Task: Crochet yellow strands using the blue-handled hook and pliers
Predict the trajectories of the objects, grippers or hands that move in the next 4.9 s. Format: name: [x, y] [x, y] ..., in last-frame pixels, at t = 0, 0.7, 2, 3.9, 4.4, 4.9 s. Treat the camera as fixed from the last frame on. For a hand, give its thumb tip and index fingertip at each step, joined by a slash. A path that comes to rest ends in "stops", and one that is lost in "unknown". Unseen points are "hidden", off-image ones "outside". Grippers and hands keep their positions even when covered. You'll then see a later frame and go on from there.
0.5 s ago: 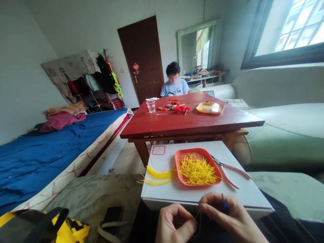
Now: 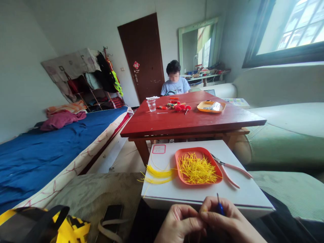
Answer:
blue-handled crochet hook: [221, 207] [238, 202] [238, 229] hidden hidden hidden
thin yellow strand: [198, 215] hidden [200, 215] [193, 206] [194, 208] [192, 204]
left hand: [203, 219]/[200, 224] [201, 241]/[206, 238] [196, 214]/[198, 227] [196, 208]/[195, 215] [195, 209]/[195, 217] [195, 201]/[194, 211]
right hand: [202, 212]/[205, 218] [223, 237]/[213, 235] [217, 204]/[223, 223] unknown

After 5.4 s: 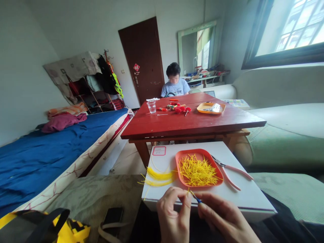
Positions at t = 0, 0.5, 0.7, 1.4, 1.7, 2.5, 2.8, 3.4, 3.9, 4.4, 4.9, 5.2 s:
blue-handled crochet hook: [199, 200] [201, 205] [201, 206] [202, 207] [202, 207] [204, 210] [204, 205] [247, 167] [228, 166] [212, 203] [211, 204] [211, 206]
thin yellow strand: [191, 192] [194, 200] [195, 202] [195, 202] [196, 202] [195, 202] [195, 198] [198, 218] [193, 212] [199, 218] stops
left hand: [187, 193]/[192, 201] [193, 202]/[192, 213] [194, 205]/[192, 213] [193, 205]/[191, 212] [194, 203]/[191, 213] [190, 204]/[196, 218] [197, 204]/[195, 204] [196, 219]/[193, 233] [195, 218]/[192, 222] [199, 225]/[198, 235] [200, 223]/[201, 228] [199, 221]/[201, 231]
right hand: [199, 205]/[192, 199] [201, 209]/[198, 209] [202, 210]/[199, 213] [203, 212]/[199, 213] [207, 210]/[201, 209] [205, 212]/[198, 212] [207, 210]/[200, 204] [238, 167]/[229, 168] [229, 174]/[229, 168] [203, 212]/[201, 215] [199, 209]/[203, 219] [201, 211]/[206, 222]

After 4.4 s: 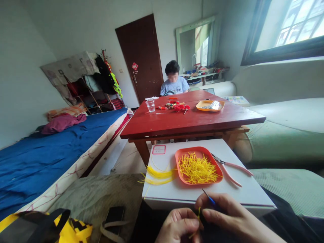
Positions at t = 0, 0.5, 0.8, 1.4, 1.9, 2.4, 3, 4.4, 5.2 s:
blue-handled crochet hook: [211, 200] [210, 202] [210, 203] [211, 204] [212, 208] [212, 210] [211, 217] [202, 237] [209, 215]
left hand: [198, 223]/[198, 232] [199, 220]/[201, 225] [198, 218]/[200, 228] [196, 216]/[195, 226] [198, 217]/[196, 231] [198, 217]/[197, 233] [197, 219]/[200, 236] [197, 212]/[194, 225] [195, 215]/[199, 226]
right hand: [202, 209]/[201, 212] [198, 206]/[202, 216] [200, 208]/[206, 219] [203, 214]/[200, 215] [199, 217]/[203, 223] [199, 218]/[202, 224] [195, 218]/[202, 228] [207, 227]/[196, 224] [199, 212]/[201, 224]

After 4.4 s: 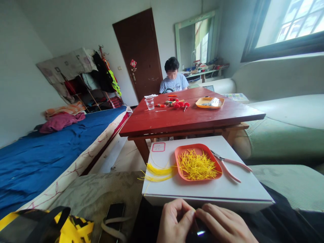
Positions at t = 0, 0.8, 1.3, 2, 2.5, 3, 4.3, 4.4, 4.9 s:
blue-handled crochet hook: [201, 232] [208, 210] [202, 218] [209, 204] [209, 203] [210, 206] [209, 222] [207, 225] [209, 218]
thin yellow strand: [195, 216] [194, 213] [195, 210] [195, 208] [195, 209] [198, 217] hidden hidden hidden
left hand: [196, 208]/[193, 221] [194, 211]/[198, 222] [193, 210]/[198, 219] [189, 211]/[195, 219] [193, 208]/[196, 219] [198, 216]/[197, 224] [201, 211]/[196, 223] stops
right hand: [206, 223]/[195, 219] [198, 208]/[200, 219] [206, 212]/[196, 215] [194, 206]/[199, 214] [197, 205]/[200, 215] [195, 211]/[205, 222] [209, 216]/[202, 223] [211, 218]/[203, 225] [202, 214]/[203, 225]

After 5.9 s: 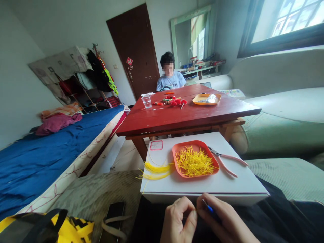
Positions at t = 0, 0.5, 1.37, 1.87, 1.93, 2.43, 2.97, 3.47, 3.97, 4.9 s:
blue-handled crochet hook: [210, 208] [204, 211] [203, 218] [208, 214] [209, 218] [209, 220] [211, 221] [211, 224] [211, 224] [218, 231]
thin yellow strand: hidden hidden hidden [196, 214] [196, 215] [197, 219] [198, 224] [199, 229] [198, 228] [201, 223]
left hand: [197, 208]/[192, 222] [196, 211]/[195, 227] [199, 215]/[194, 224] [200, 214]/[193, 225] [200, 213]/[194, 224] [205, 218]/[199, 230] [197, 226]/[201, 231] [198, 228]/[201, 232] [191, 234]/[198, 236] [208, 224]/[204, 233]
right hand: [198, 208]/[202, 218] [199, 209]/[198, 219] [203, 216]/[202, 228] [202, 216]/[195, 216] [200, 218]/[195, 222] [202, 217]/[201, 228] [200, 221]/[202, 234] [201, 223]/[200, 234] [202, 220]/[202, 232] [220, 203]/[211, 199]

